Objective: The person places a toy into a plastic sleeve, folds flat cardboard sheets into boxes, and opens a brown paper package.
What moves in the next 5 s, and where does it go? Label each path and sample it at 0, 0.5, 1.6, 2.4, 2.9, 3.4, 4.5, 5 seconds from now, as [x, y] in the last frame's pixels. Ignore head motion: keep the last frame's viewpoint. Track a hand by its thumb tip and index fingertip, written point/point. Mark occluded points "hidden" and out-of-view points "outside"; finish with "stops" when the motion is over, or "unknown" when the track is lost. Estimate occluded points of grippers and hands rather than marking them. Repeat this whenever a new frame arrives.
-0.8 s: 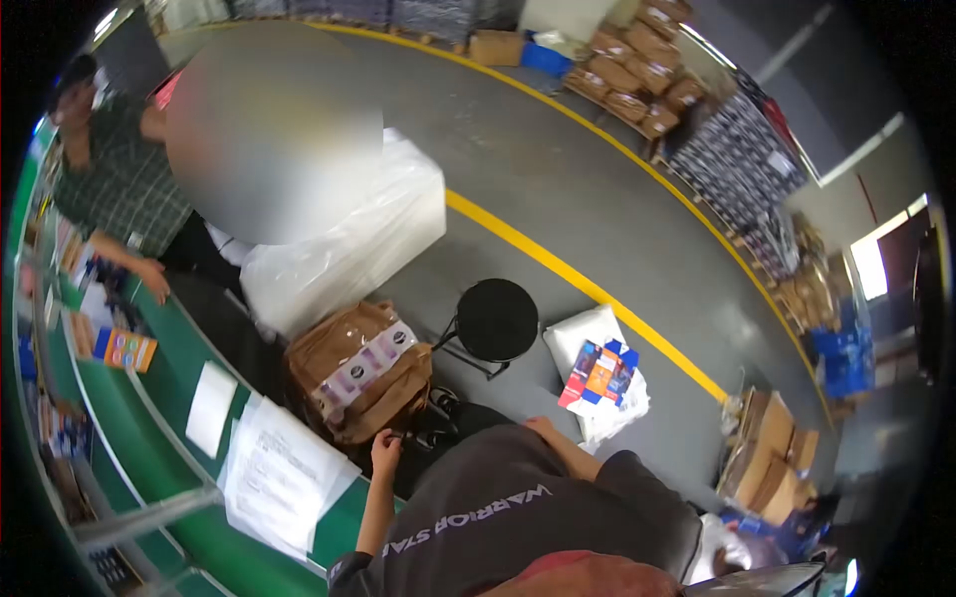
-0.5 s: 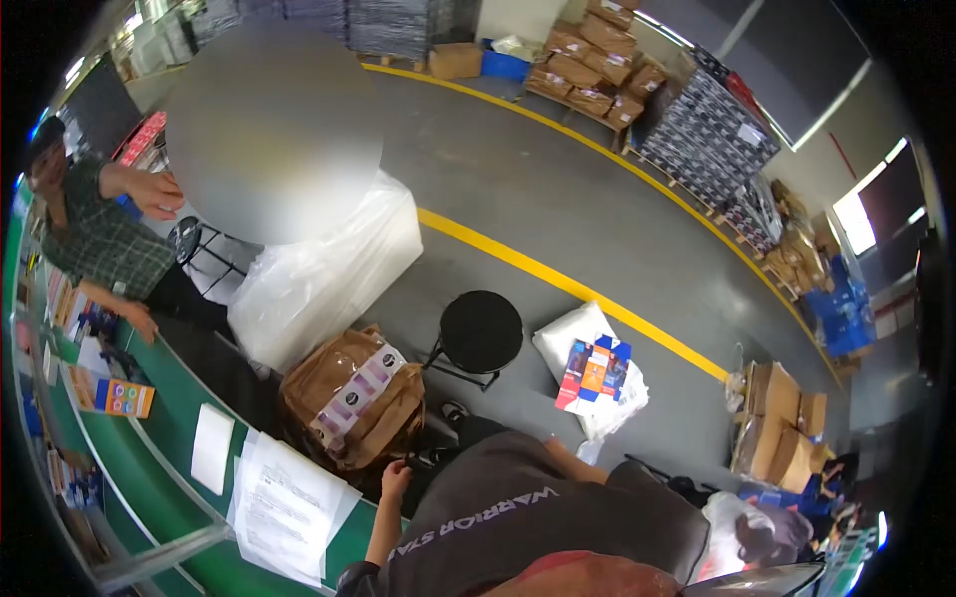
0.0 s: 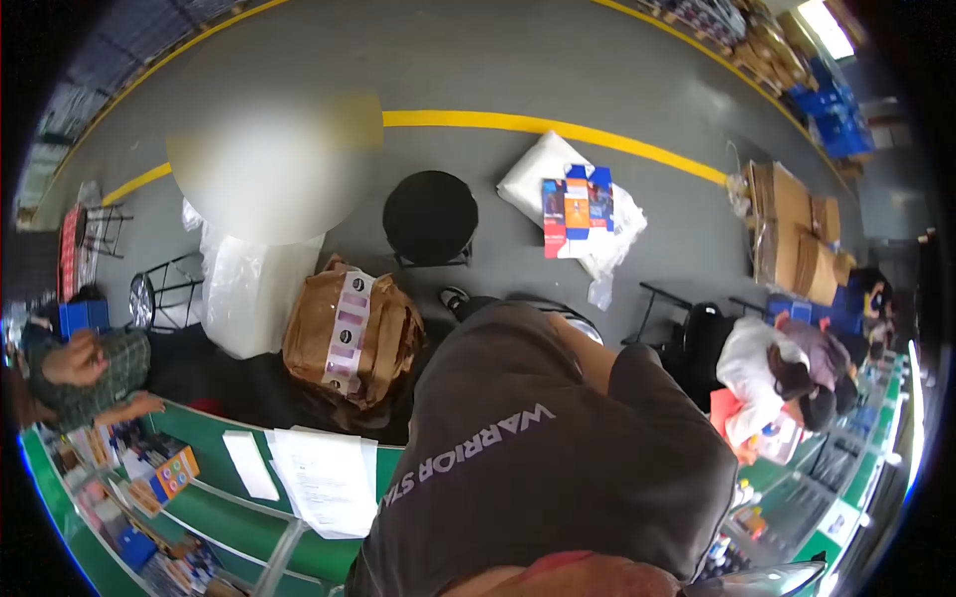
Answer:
left hand: [415, 404]/[416, 402] [391, 345]/[390, 342] [516, 228]/[514, 226] [504, 234]/[501, 231] [446, 314]/[443, 320] [431, 330]/[428, 329] [507, 221]/[508, 218] [544, 276]/[547, 276]
right hand: [546, 332]/[548, 329] [539, 364]/[537, 360] [594, 299]/[591, 304] [629, 287]/[626, 288] [595, 27]/[589, 26] [684, 230]/[687, 223] [585, 359]/[582, 362] [528, 414]/[533, 416]

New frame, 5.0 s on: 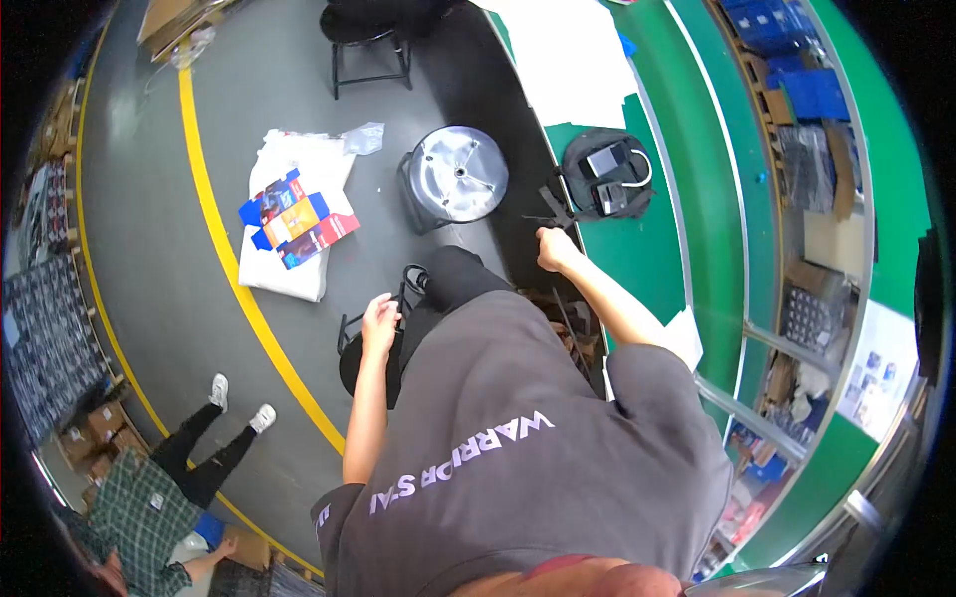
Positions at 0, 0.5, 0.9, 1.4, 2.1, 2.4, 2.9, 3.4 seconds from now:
black cable: [559, 298] [559, 282] [666, 310] [655, 271] [674, 425] [629, 389] [629, 389] hidden
left hand: [395, 305]/[391, 294] [601, 354]/[608, 349] [679, 303]/[680, 301] [639, 199]/[639, 192] [714, 408]/[725, 405] [784, 311]/[819, 272] outside unknown
right hand: [543, 253]/[543, 243] [564, 258]/[557, 249] [486, 169]/[461, 141] [653, 395]/[715, 355] [682, 489]/[671, 468] [770, 590]/[792, 585] [799, 571]/[815, 565] [776, 562]/[787, 559]

